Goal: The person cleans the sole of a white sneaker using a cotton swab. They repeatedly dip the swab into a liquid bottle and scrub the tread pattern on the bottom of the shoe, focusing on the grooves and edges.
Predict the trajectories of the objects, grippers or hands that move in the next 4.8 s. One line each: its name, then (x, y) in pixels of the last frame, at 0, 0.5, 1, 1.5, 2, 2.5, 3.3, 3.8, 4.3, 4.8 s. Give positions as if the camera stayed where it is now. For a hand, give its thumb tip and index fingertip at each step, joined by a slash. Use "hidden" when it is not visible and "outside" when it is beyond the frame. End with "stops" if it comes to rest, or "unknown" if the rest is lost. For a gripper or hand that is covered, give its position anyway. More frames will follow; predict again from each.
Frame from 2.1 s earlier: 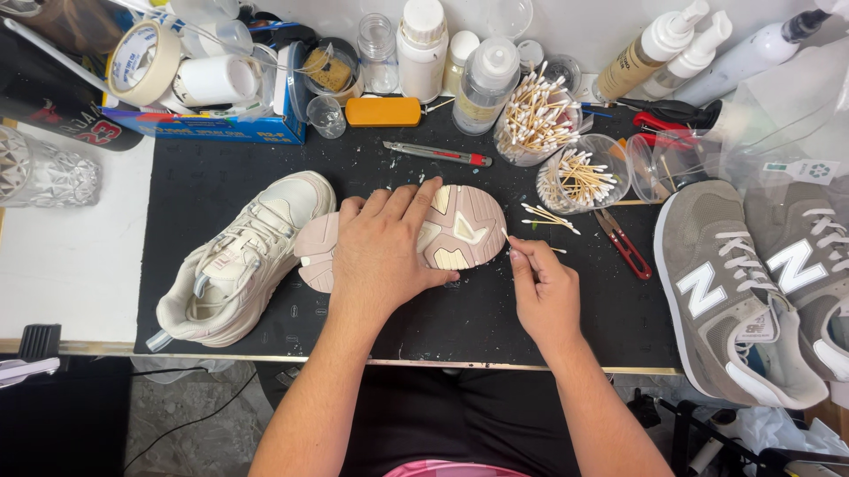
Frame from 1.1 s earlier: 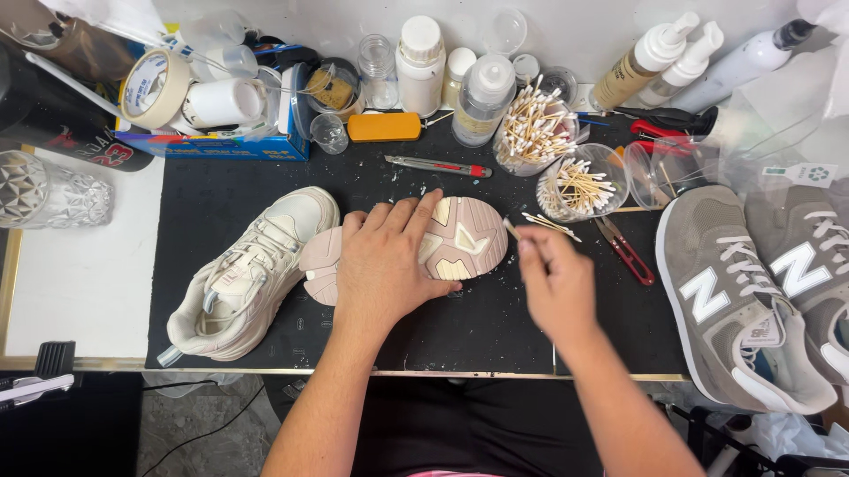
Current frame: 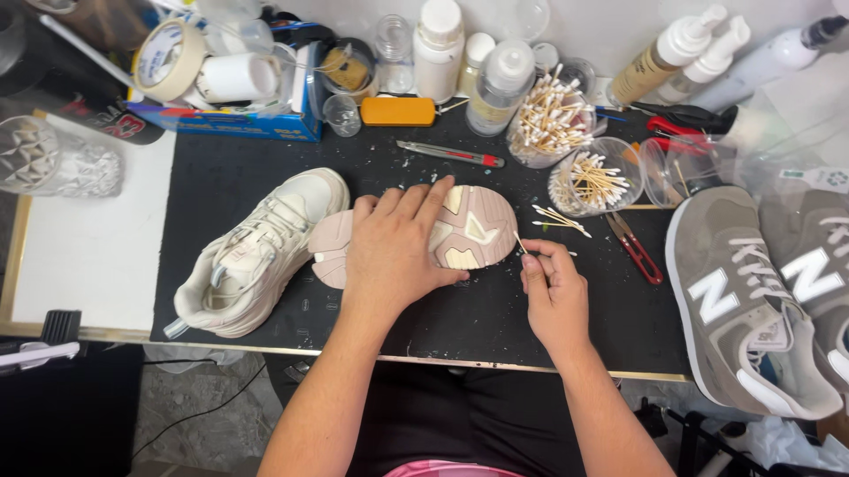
wooden cotton swab: (523, 248) (521, 260) (487, 276) (486, 270) (550, 142) (546, 70) (483, 263) (481, 271) stops
left hand: (460, 284)/(445, 174) (453, 281)/(435, 177) (447, 265)/(429, 181) (446, 271)/(426, 181) (439, 270)/(426, 180) (442, 275)/(425, 182) (449, 273)/(436, 189) stops
right hand: (527, 258)/(525, 248) (527, 270)/(522, 258) (490, 291)/(488, 272) (484, 278)/(479, 264) (556, 145)/(549, 144) (558, 74)/(560, 78) (480, 272)/(477, 259) (483, 283)/(479, 271) (476, 274)/(472, 262) (479, 284)/(473, 272)

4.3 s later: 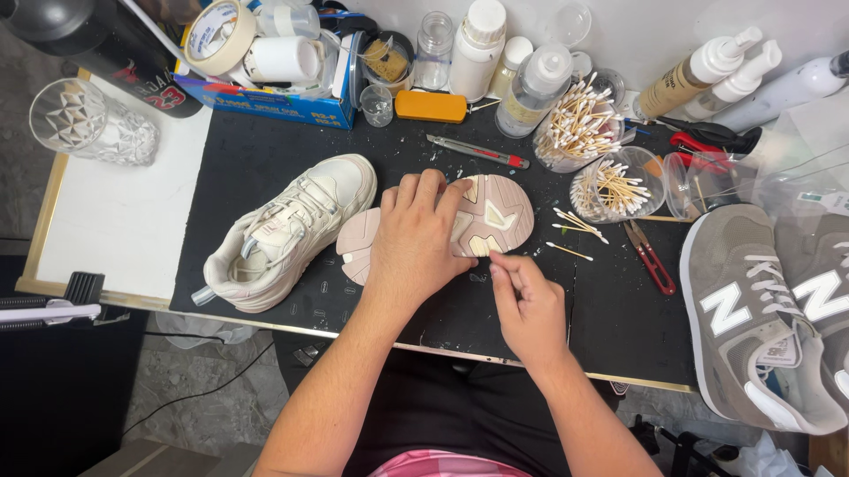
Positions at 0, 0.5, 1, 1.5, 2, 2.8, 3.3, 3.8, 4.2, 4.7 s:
wooden cotton swab: (496, 262) (496, 266) (489, 263) (487, 264) (485, 271) (633, 119) (577, 95) hidden hidden hidden
left hand: (468, 265)/(467, 182) (468, 264)/(467, 181) (470, 266)/(467, 183) (468, 265)/(465, 182) (466, 267)/(461, 170) (461, 255)/(445, 213) (460, 251)/(442, 215) (460, 249)/(444, 215) (457, 249)/(444, 216) (460, 252)/(452, 212)
right hand: (496, 268)/(492, 257) (497, 279)/(493, 266) (490, 270)/(487, 256) (487, 273)/(484, 261) (485, 282)/(484, 269) (636, 123)/(635, 120) (575, 107)/(579, 85) (560, 121)/(574, 101) (637, 196)/(636, 187) (575, 264)/(581, 252)

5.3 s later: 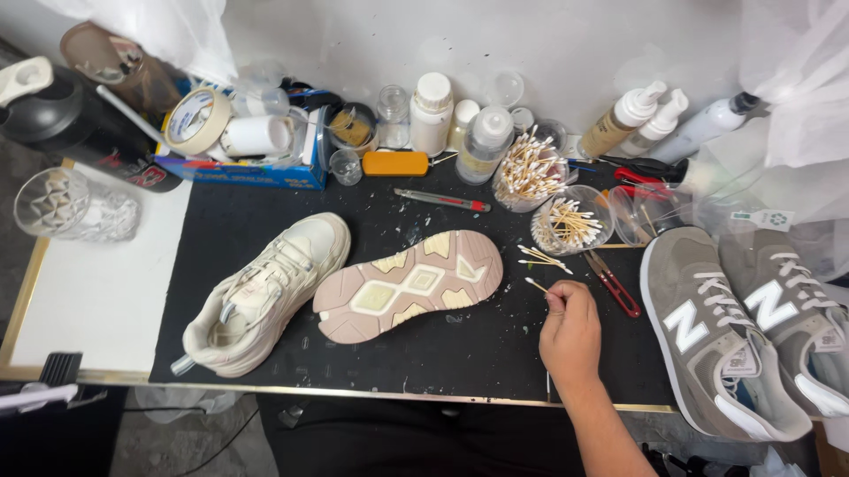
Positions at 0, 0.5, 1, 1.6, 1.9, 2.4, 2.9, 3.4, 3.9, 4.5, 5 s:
wooden cotton swab: (544, 289) (528, 128) (530, 134) (492, 223) (463, 271) (450, 269) (448, 272) (449, 277) (458, 276) (512, 123) (521, 99)
left hand: (394, 381)/(371, 357) (370, 376)/(352, 358) (364, 362)/(354, 345) (392, 242)/(393, 233) (412, 253)/(402, 252) (411, 254)/(398, 265) (410, 254)/(397, 270) (411, 255)/(398, 269) (411, 253)/(398, 267) (414, 258)/(409, 253) (414, 256)/(409, 252)
right hand: (550, 291)/(553, 290) (530, 138)/(534, 130) (521, 138)/(524, 133) (490, 224)/(494, 221) (464, 274)/(462, 261) (446, 276)/(442, 263) (446, 284)/(444, 270) (449, 286)/(446, 272) (459, 280)/(459, 272) (506, 121)/(512, 124) (514, 95)/(530, 115)

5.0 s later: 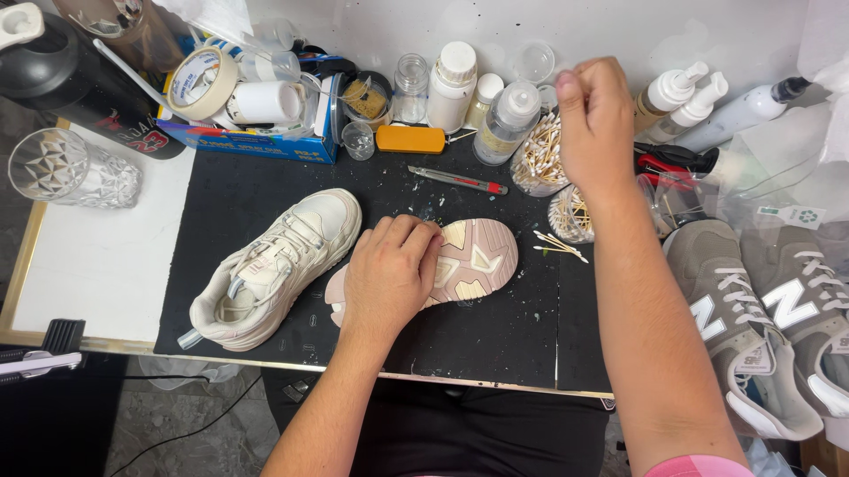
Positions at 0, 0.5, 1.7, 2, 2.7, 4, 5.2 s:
wooden cotton swab: (565, 77) (564, 74) (549, 74) (547, 71) (537, 66) (560, 106) (484, 246)
right hand: (559, 71)/(573, 95) (526, 110)/(543, 89) (527, 110)/(545, 91) (526, 110)/(540, 86) (521, 107)/(536, 81) (552, 106)/(559, 105) (479, 247)/(482, 242)

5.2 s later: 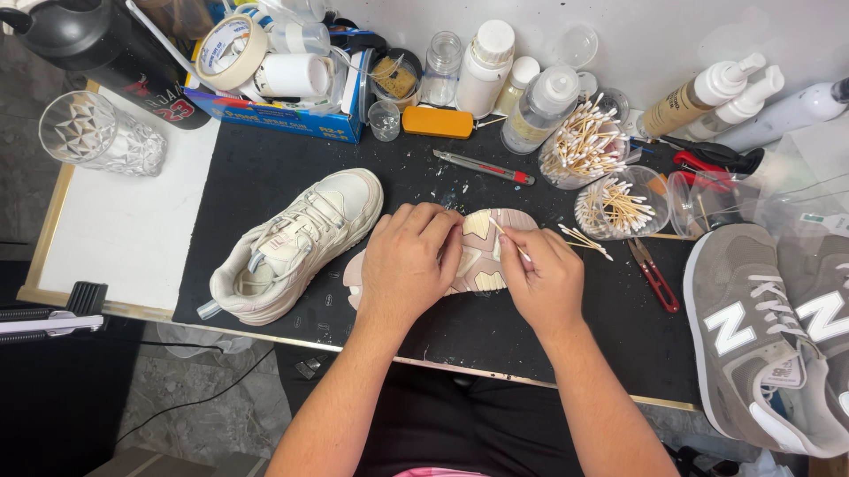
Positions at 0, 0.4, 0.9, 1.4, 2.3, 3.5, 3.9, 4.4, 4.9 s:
wooden cotton swab: (509, 238) (505, 242) (501, 229) (502, 262) (493, 258) (487, 254) (487, 244) (485, 243) (499, 262)
left hand: (457, 232)/(456, 224) (458, 229)/(455, 223) (458, 230)/(457, 225) (457, 230)/(456, 226) (455, 232)/(451, 227) (452, 232)/(441, 234) (442, 234)/(442, 230) (434, 235)/(439, 228) (426, 254)/(426, 243)
right hand: (504, 239)/(507, 235) (498, 239)/(500, 236) (496, 231)/(499, 229) (494, 257)/(498, 255) (485, 255)/(488, 252) (478, 251)/(483, 244) (481, 244)/(482, 241) (477, 242)/(478, 237) (490, 257)/(489, 251)

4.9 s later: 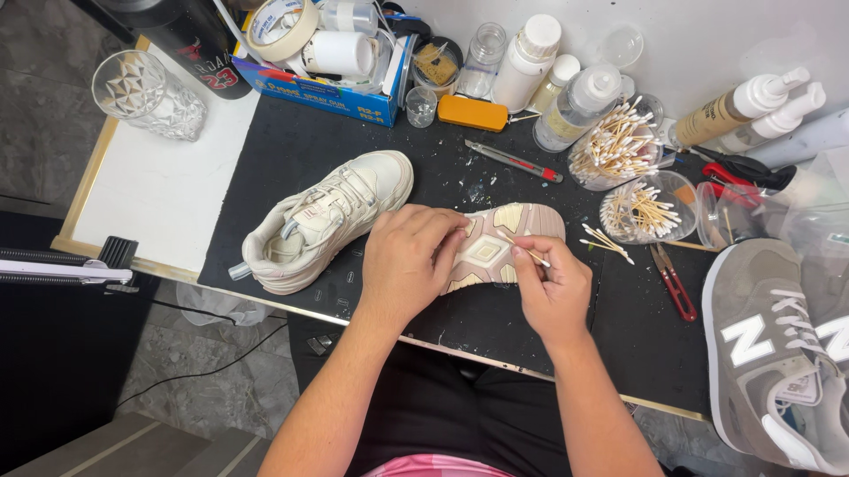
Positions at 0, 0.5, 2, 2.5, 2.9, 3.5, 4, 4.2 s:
white sneaker with pink sole: (471, 248) (471, 248) (460, 233) (460, 227) (459, 236) (452, 240) stops
wooden cotton swab: (528, 253) (528, 256) (653, 156) (648, 94) (518, 238) (478, 245) stops
left hand: (461, 235)/(462, 225) (454, 225)/(456, 214) (466, 275)/(446, 243) (468, 266)/(464, 225) (455, 267)/(456, 218) (448, 259)/(449, 212) stops
right hand: (519, 247)/(519, 241) (513, 254)/(514, 245) (637, 144)/(650, 143) (634, 80)/(647, 84) (519, 238)/(522, 236) (473, 246)/(470, 238) stops

